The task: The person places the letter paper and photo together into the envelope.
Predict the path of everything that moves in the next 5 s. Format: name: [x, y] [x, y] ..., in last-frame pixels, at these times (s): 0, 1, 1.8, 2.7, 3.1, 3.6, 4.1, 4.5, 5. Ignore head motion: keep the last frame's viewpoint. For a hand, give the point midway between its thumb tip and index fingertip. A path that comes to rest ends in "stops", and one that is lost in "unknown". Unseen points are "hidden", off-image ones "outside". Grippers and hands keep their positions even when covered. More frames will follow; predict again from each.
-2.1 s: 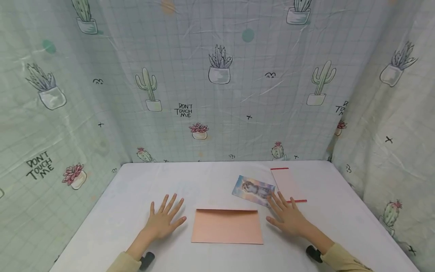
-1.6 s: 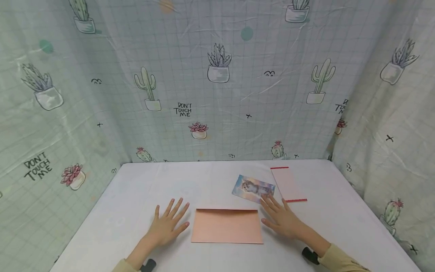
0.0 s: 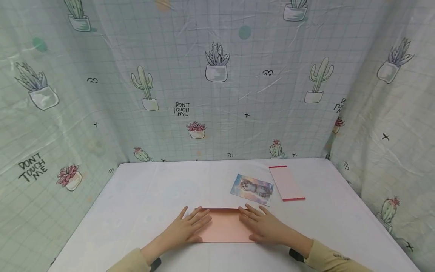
right hand: [242, 228] [241, 222] [242, 220] [242, 218] unknown

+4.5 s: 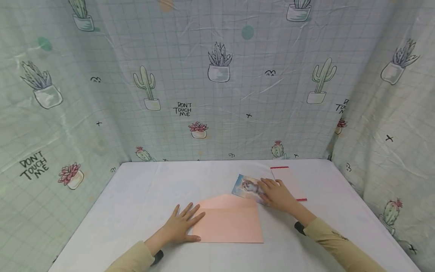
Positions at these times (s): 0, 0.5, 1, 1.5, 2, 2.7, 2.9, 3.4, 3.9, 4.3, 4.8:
kitten photo: [254, 189] [254, 189] [254, 189] [253, 190] [253, 189] [254, 187] [256, 185] [261, 180] [254, 188] [247, 195] [249, 194]
right hand: [258, 190] [266, 185] [271, 186] [272, 186] [272, 187] [274, 181] [276, 179] [283, 174] [276, 178] [267, 182] [266, 180]

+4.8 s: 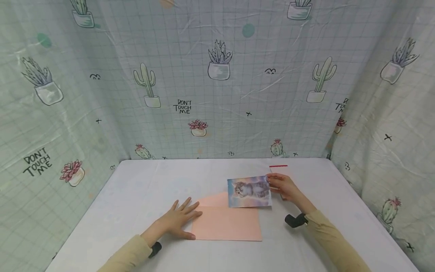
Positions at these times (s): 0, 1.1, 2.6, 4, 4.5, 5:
kitten photo: [249, 192] [237, 196] [227, 204] [226, 207] stops
right hand: [265, 179] [250, 180] [244, 193] [244, 205] [243, 204] [234, 208]

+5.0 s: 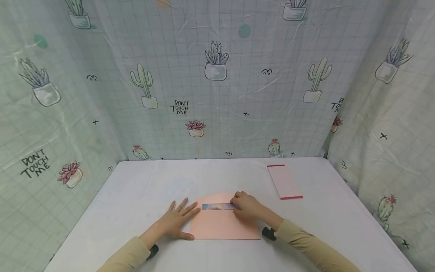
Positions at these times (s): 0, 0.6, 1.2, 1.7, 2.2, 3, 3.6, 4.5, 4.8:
right hand: [232, 208] [223, 208] [221, 211] [221, 216] [222, 217] [234, 212] [256, 204] [291, 195] [300, 192]

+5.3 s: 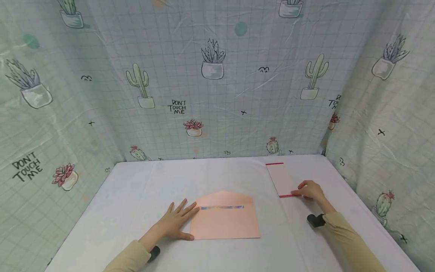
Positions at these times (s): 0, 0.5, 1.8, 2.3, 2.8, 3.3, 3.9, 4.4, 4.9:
folded letter paper with red edges: [283, 180] [283, 179] [280, 178] [279, 179] [278, 176] [272, 176] [267, 176] [258, 182] [252, 190]
right hand: [296, 193] [297, 193] [290, 185] [289, 186] [290, 182] [284, 179] [284, 175] [280, 173] [270, 176]

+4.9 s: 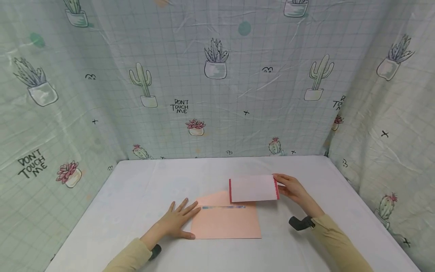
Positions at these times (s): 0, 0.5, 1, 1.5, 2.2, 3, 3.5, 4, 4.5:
folded letter paper with red edges: [254, 189] [263, 190] [258, 193] [251, 194] [238, 196] [227, 199] [223, 200] [225, 202] [225, 204]
right hand: [272, 176] [280, 175] [275, 179] [269, 179] [256, 182] [245, 186] [242, 190] [243, 195] [244, 201]

